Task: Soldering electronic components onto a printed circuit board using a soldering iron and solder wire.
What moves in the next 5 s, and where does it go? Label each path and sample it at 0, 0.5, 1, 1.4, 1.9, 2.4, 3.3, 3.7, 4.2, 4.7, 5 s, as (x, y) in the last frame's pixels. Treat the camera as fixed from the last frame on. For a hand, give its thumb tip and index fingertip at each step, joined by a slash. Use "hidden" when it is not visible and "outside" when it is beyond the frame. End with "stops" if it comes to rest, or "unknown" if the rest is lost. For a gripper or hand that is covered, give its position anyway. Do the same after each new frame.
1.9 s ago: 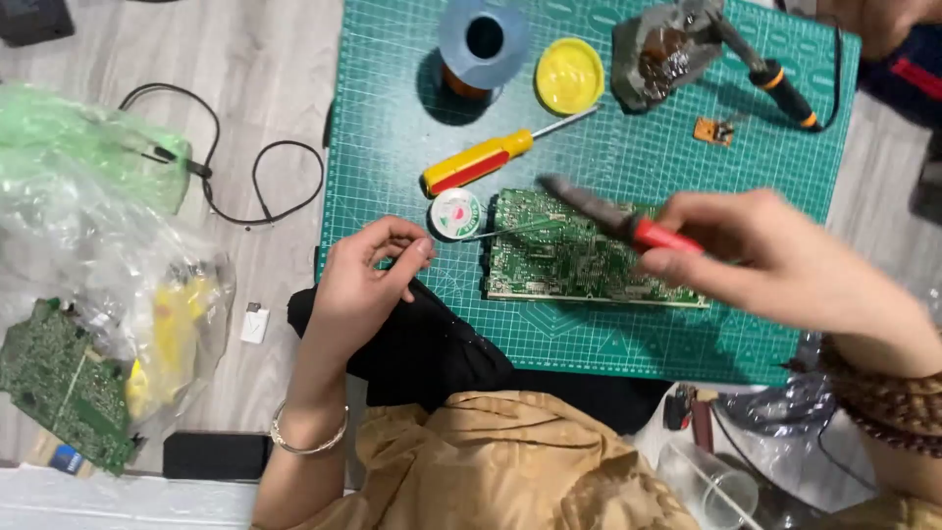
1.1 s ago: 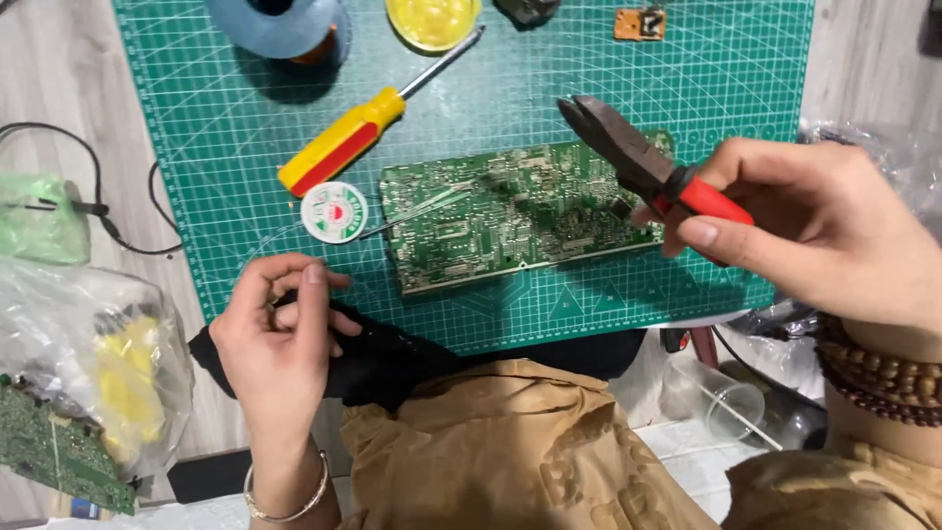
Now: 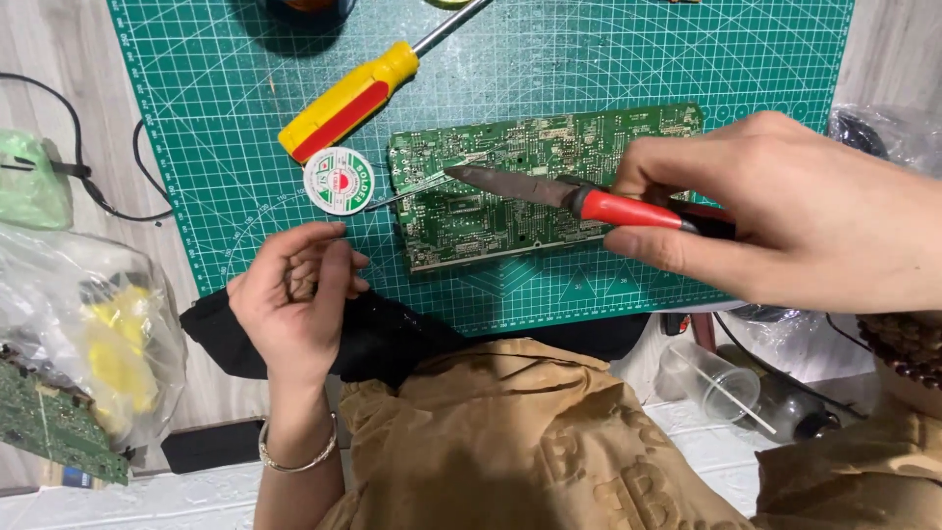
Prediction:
red and black cutting pliers: (586, 202) (501, 204) (440, 216) (423, 204) (419, 203) (472, 197) (773, 149) stops
short piece of thin wire: hidden hidden (343, 238) (342, 240) (347, 241) (350, 245) (529, 283) (602, 298) (604, 298) (591, 304) (590, 301)
left hand: (343, 242)/(337, 229) (347, 250)/(339, 236) (341, 258)/(332, 239) (344, 260)/(333, 239) (348, 259)/(333, 239) (349, 258)/(347, 253) (570, 295)/(576, 286) (603, 313)/(606, 308) (590, 311)/(593, 303) (577, 307)/(577, 258) (582, 309)/(594, 289)
right hand: (636, 246)/(648, 237) (544, 233)/(576, 232) (480, 243)/(512, 228) (462, 236)/(493, 220) (464, 233)/(487, 218) (516, 229)/(548, 214) (702, 227)/(701, 223) (604, 308)/(602, 300) (620, 294)/(622, 283) (599, 310)/(610, 297) (593, 318)/(598, 299)

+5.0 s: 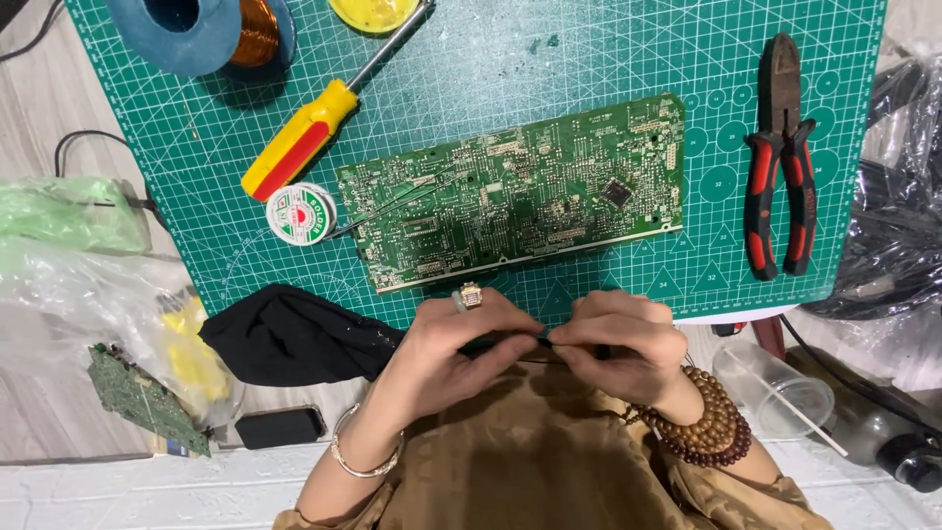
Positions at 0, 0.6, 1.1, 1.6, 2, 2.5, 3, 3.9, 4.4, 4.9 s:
short piece of thin wire: (543, 337) (541, 315) (539, 323) (512, 317) (523, 326) (524, 330) (452, 304) (490, 238) (454, 271) (453, 257)
left hand: (527, 348)/(533, 329) (525, 327)/(532, 314) (527, 338)/(531, 323) (497, 323)/(498, 316) (508, 335)/(510, 325) (516, 340)/(510, 329) (444, 312)/(437, 305) (481, 249)/(477, 235) (441, 287)/(436, 269) (444, 267)/(438, 254)
right hand: (560, 351)/(557, 334) (550, 330)/(549, 313) (548, 329)/(548, 320) (573, 321)/(571, 299) (533, 326)/(533, 320) (528, 334)/(527, 326) (562, 300)/(563, 301) (704, 30)/(683, 15) outside outside

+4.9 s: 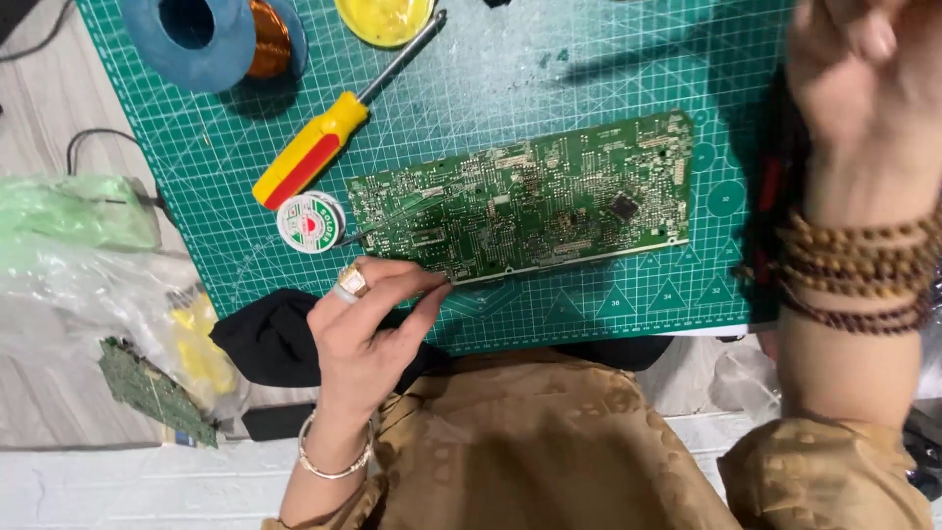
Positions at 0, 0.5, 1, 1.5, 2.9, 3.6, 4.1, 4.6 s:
black and orange soldering iron: hidden (733, 195) (699, 224) (707, 217) (705, 220) (705, 222) (721, 221) (743, 209)
short piece of thin wire: (453, 281) (485, 250) (489, 240) (484, 233) (495, 245) hidden hidden hidden
left hand: (445, 290)/(438, 279) (476, 261)/(472, 249) (477, 248)/(469, 240) (469, 241)/(465, 230) (479, 248)/(478, 241) (464, 252)/(464, 253) (500, 320)/(506, 296) (507, 324)/(503, 307)
right hand: outside/(912, 10) (827, 165)/(776, 155) (779, 201)/(747, 201) (785, 193)/(753, 197) (792, 204)/(754, 202) (793, 207)/(755, 203) (802, 218)/(765, 200) (791, 219)/(765, 262)

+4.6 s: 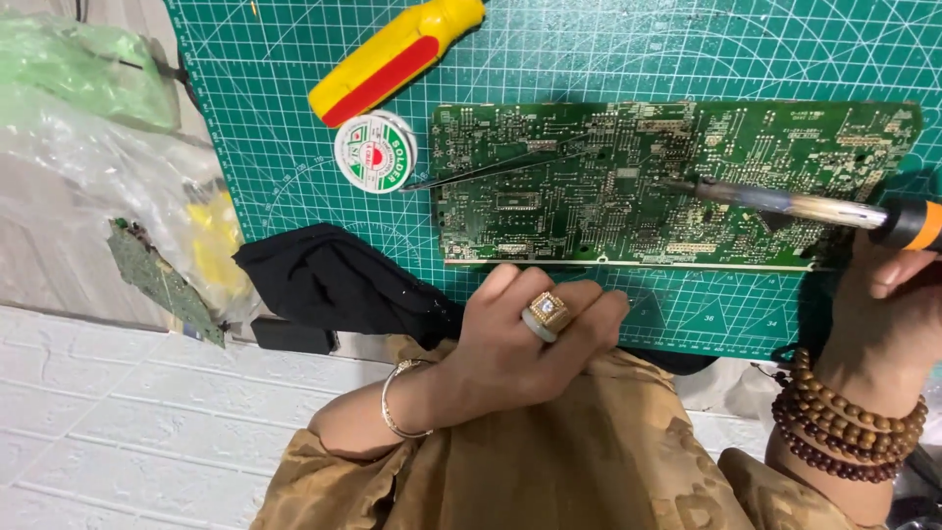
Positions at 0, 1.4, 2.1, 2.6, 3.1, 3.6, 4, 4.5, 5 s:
black and orange soldering iron: (898, 221) (907, 224) (908, 222) (882, 217) (876, 217) stops
short piece of thin wire: hidden hidden hidden (604, 203) (621, 180) stops
left hand: (611, 303)/(620, 286) (595, 287)/(602, 280) (588, 313)/(590, 300) (578, 210)/(587, 199) (590, 175)/(603, 174) (592, 176)/(604, 172) (597, 174)/(606, 173) (594, 177)/(602, 173) (596, 184)/(601, 176)
right hand: outside/(900, 288) outside outside outside outside stops

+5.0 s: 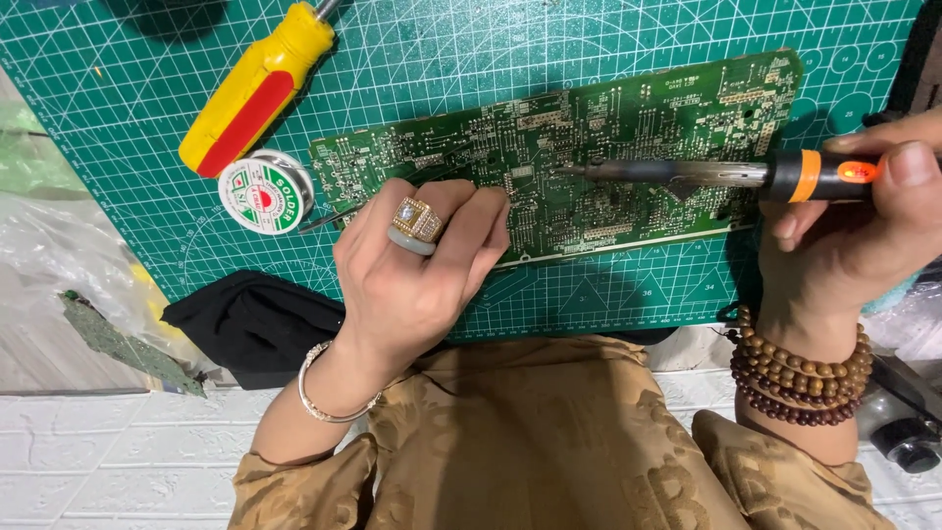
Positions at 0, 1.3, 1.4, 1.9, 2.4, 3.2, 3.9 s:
short piece of thin wire: (515, 190) (515, 191) (515, 191) (515, 192) (515, 192) (521, 186) (536, 180)
left hand: (495, 195)/(493, 189) (491, 193)/(494, 190) (491, 194)/(494, 190) (491, 195)/(494, 191) (492, 196)/(494, 192) (499, 194)/(501, 185) (505, 188)/(516, 184)
right hand: (927, 163)/(860, 158) (912, 160)/(850, 160) (909, 157)/(851, 158) stops

